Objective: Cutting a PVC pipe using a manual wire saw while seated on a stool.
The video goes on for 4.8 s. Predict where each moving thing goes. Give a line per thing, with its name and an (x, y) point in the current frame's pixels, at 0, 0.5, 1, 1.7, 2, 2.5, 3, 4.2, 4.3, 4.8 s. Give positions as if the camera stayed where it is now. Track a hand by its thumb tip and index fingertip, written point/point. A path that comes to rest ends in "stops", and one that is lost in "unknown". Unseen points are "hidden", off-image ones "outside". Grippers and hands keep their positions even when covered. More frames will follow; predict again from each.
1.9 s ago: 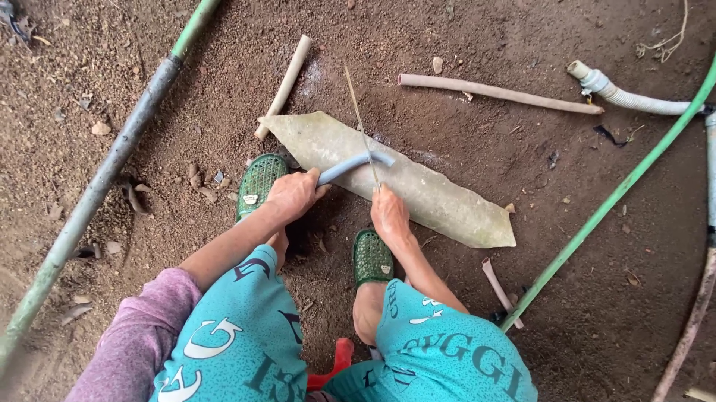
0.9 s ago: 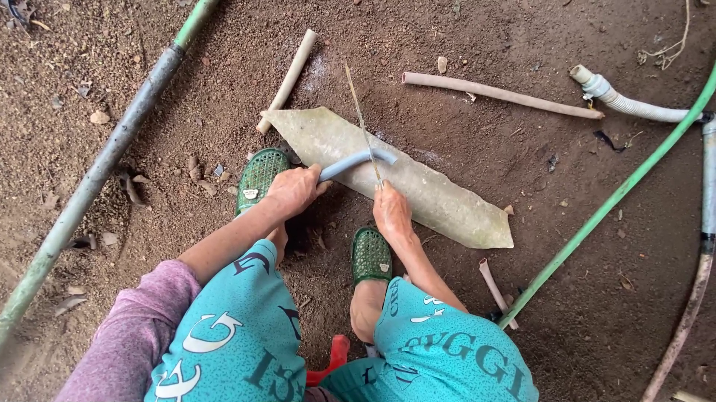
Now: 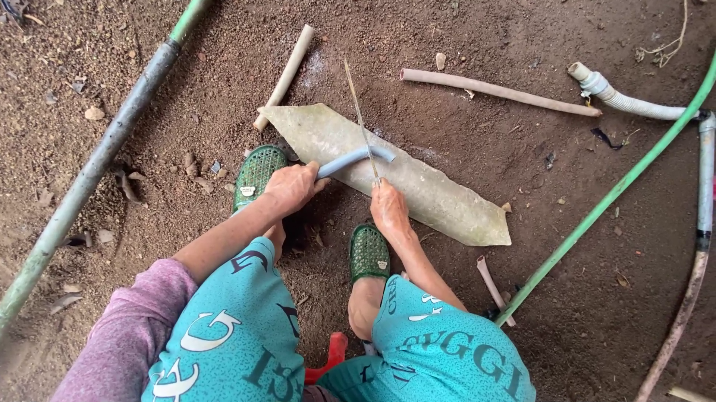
thin metal saw blade: (360, 121) (360, 137) (354, 132) (346, 122) (355, 136) (352, 134) (353, 142) (351, 138) (348, 130) (345, 123)
right hand: (381, 185)/(373, 192) (382, 197)/(376, 204) (380, 197)/(376, 204) (370, 183)/(370, 191) (375, 198)/(374, 206) (372, 198)/(373, 207) (375, 204)/(374, 214) (373, 198)/(373, 203) (371, 190)/(370, 196) (368, 187)/(369, 194)

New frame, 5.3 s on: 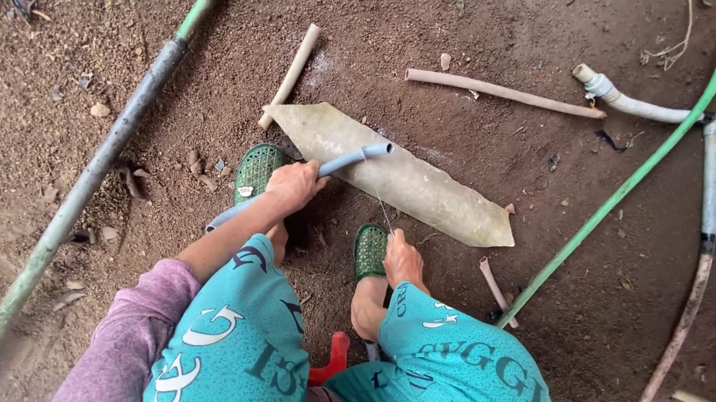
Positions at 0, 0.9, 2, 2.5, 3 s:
thin metal saw blade: (374, 186) (359, 137) (363, 153) (367, 161) (363, 149)
right hand: (389, 237)/(391, 243) (380, 199)/(377, 206) (380, 207)/(380, 216) (385, 219)/(385, 226) (388, 208)/(385, 216)

